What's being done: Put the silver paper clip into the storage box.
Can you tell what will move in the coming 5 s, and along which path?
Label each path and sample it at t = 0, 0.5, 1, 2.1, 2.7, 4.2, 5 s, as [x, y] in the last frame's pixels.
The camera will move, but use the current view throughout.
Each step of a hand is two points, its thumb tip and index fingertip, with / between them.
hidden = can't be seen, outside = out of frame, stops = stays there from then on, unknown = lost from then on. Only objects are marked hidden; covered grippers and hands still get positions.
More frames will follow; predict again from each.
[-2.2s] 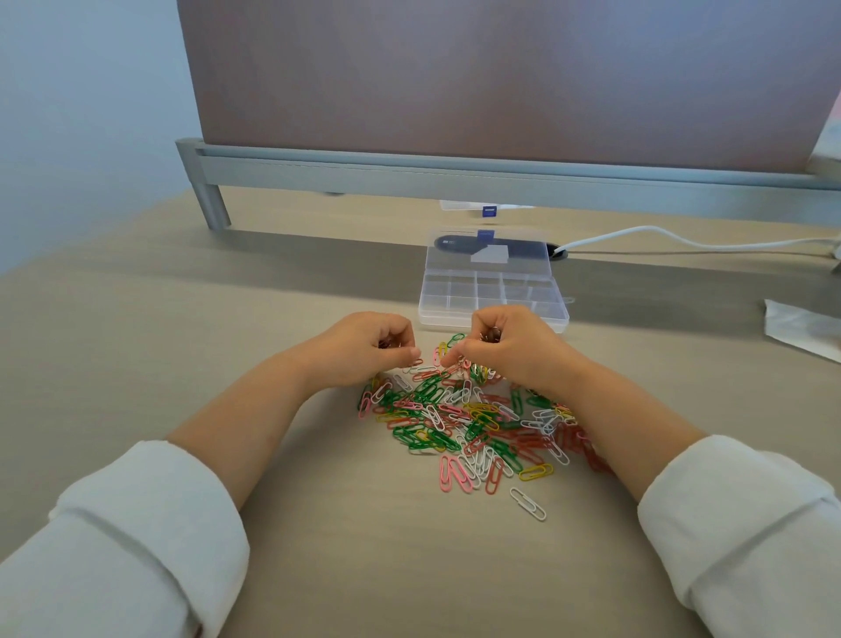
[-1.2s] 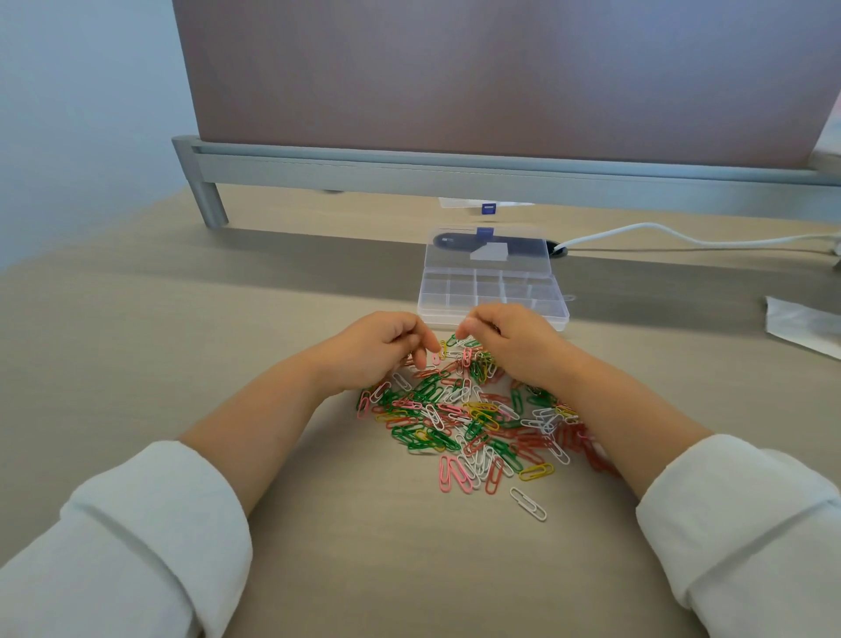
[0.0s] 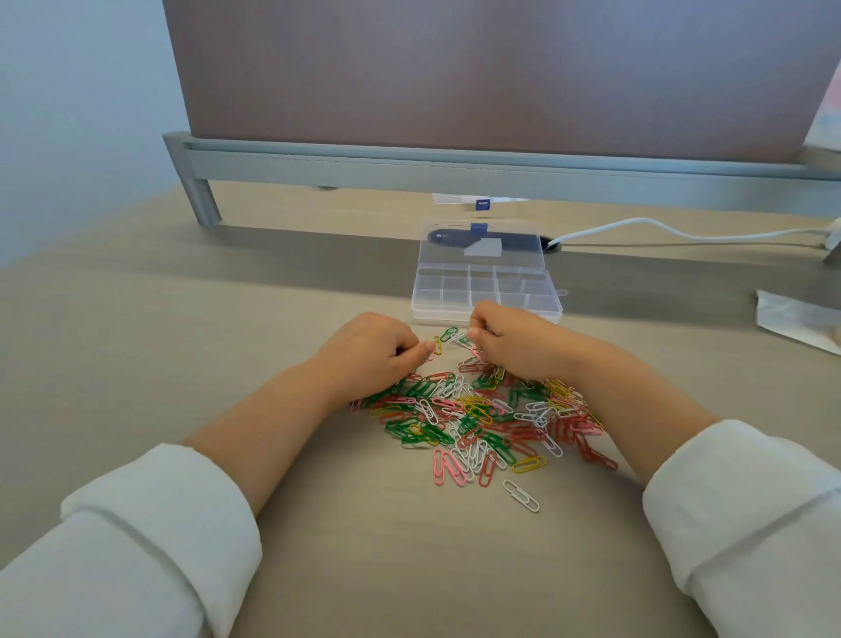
bunch of silver paper clips: hidden hidden hidden [466, 339] hidden [461, 360] hidden
left hand: [439, 336]/[392, 368] [508, 365]/[493, 357] [500, 345]/[488, 354] [504, 357]/[489, 356] [502, 319]/[492, 360] [491, 384]/[485, 378] [494, 344]/[479, 357]
right hand: [465, 328]/[474, 343] [490, 295]/[524, 339] [509, 361]/[528, 367] [543, 327]/[544, 352] [512, 372]/[532, 382] [538, 370]/[549, 381] [539, 340]/[540, 366]

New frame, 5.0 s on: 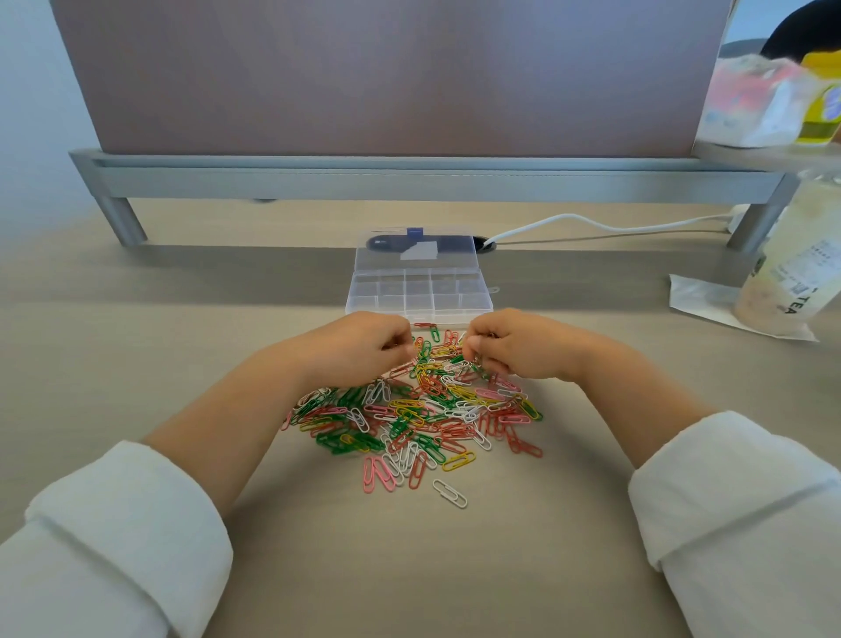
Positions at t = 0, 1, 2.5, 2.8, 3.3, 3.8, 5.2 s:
bunch of silver paper clips: hidden [423, 355] hidden hidden [375, 339] [387, 335] hidden
left hand: [422, 345]/[409, 360] [453, 364]/[449, 361] [394, 380]/[390, 376] [401, 375]/[399, 361] [401, 348]/[394, 354] [417, 354]/[411, 351] [423, 324]/[413, 344]
right hand: [469, 337]/[469, 363] [466, 375]/[472, 371] [458, 343]/[466, 354] [455, 342]/[457, 349] [455, 335]/[455, 350] [458, 324]/[454, 343] [456, 343]/[468, 351]

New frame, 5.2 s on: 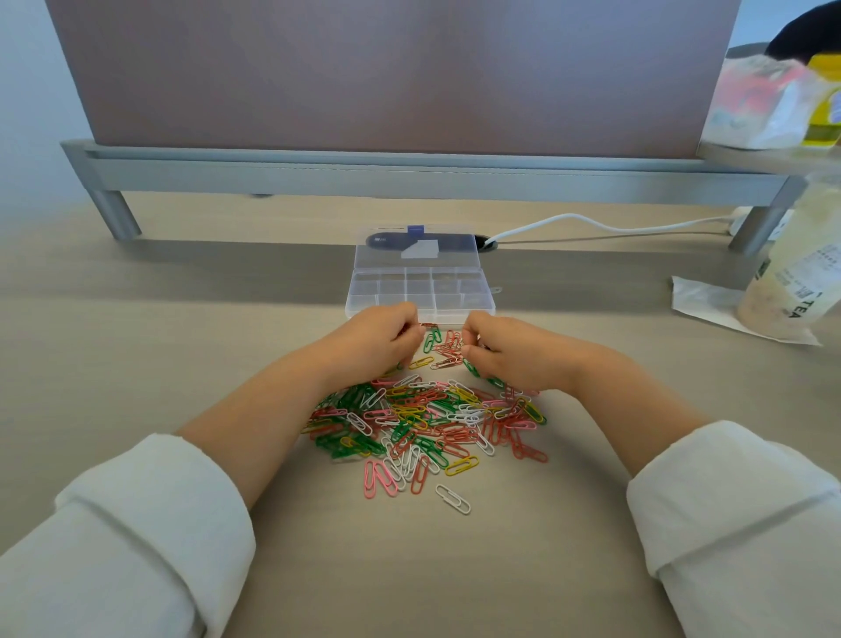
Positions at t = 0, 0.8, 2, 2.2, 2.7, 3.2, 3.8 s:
bunch of silver paper clips: hidden hidden [521, 344] [529, 334] [525, 343] [529, 329] [535, 334]
left hand: [426, 324]/[416, 345] [430, 310]/[424, 344] [457, 335]/[448, 348] [452, 323]/[441, 344] [443, 322]/[465, 335] [485, 330]/[453, 360] [474, 365]/[465, 362]
right hand: [459, 344]/[471, 353] [480, 333]/[456, 329] [484, 356]/[493, 360] [492, 345]/[497, 349] [504, 361]/[501, 359] [503, 336]/[502, 345] [511, 346]/[511, 349]

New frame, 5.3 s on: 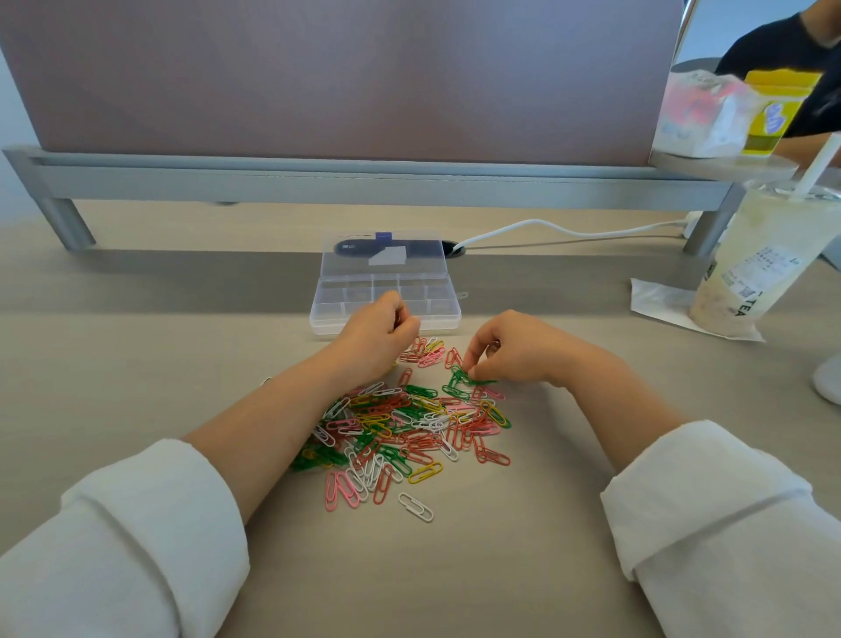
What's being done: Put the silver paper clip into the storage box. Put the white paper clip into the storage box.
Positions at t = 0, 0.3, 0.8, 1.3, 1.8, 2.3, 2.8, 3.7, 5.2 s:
clear plastic storage box: [385, 284] [385, 284] [385, 284] [385, 284] [385, 284] [385, 284] [385, 284] [380, 286] [376, 319]
bunch of silver paper clips: hidden hidden hidden hidden [459, 334] [460, 348] [453, 359] hidden hidden
left hand: [417, 315]/[412, 329] [425, 298]/[412, 344] [422, 300]/[398, 346] [397, 302]/[400, 316] [402, 361]/[400, 360] [416, 371]/[413, 365] [413, 372]/[401, 374] [329, 311]/[325, 316] [322, 318]/[300, 336]
right hand: [466, 372]/[462, 370] [468, 359]/[477, 365] [463, 366]/[481, 378] [467, 323]/[447, 331] [420, 331]/[438, 353] [425, 358]/[423, 358] [416, 369]/[411, 370] [381, 311]/[391, 316] [303, 253]/[304, 281]

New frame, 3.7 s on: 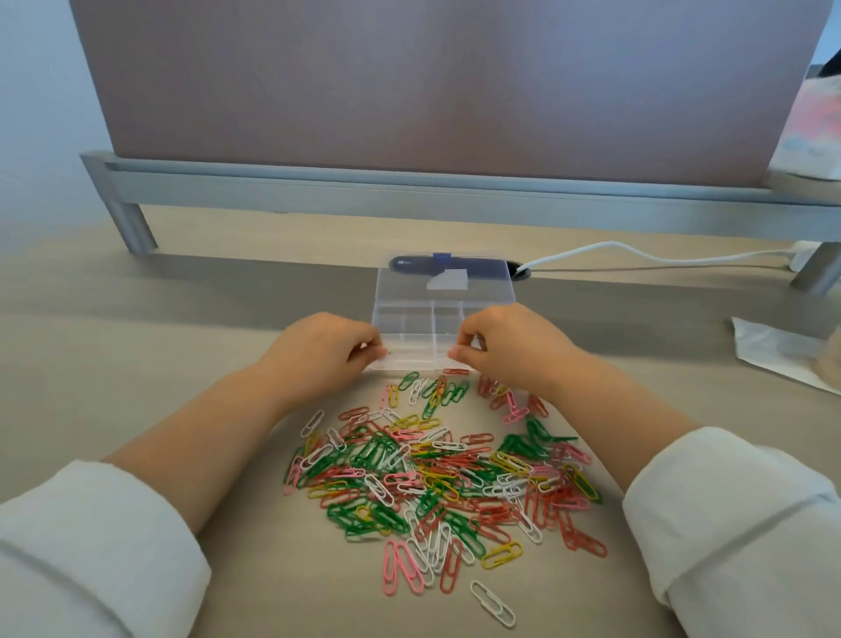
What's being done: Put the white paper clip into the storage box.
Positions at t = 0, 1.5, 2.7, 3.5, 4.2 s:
clear plastic storage box: [444, 313] [436, 350] [433, 349] [449, 354] [443, 349]
left hand: [387, 339]/[381, 343] [379, 345]/[354, 363] [379, 343]/[347, 384] [379, 243]/[376, 286] [391, 275]/[420, 280]
right hand: [445, 342]/[454, 347] [364, 274]/[364, 305] [381, 291]/[357, 267] [434, 306]/[413, 295] [438, 344]/[432, 314]

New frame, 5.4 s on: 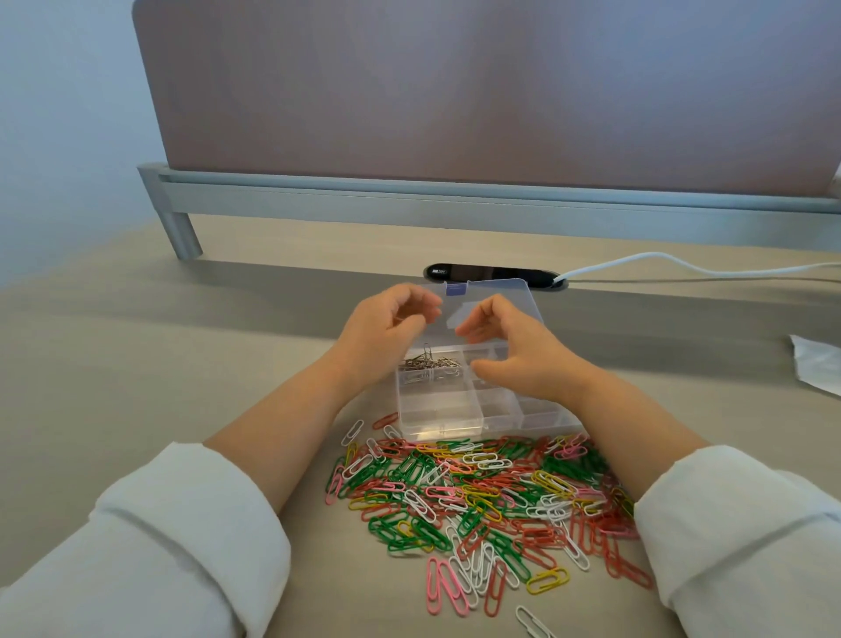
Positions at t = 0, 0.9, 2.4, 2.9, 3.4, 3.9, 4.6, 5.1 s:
single silver paper clip: hidden hidden hidden hidden [407, 448] [403, 462] [412, 344] hidden
left hand: [417, 315]/[445, 307] [411, 465]/[403, 452] [401, 462]/[407, 449] [406, 434]/[424, 428] [408, 427]/[436, 448] [400, 462]/[422, 465] [413, 335]/[417, 332] [385, 408]/[404, 408]
right hand: [465, 360]/[464, 329] [433, 378]/[438, 351] [432, 378]/[436, 352] [431, 379]/[435, 353] [431, 378]/[437, 352] [430, 379]/[436, 353] [430, 379]/[436, 353] [442, 375]/[443, 349]

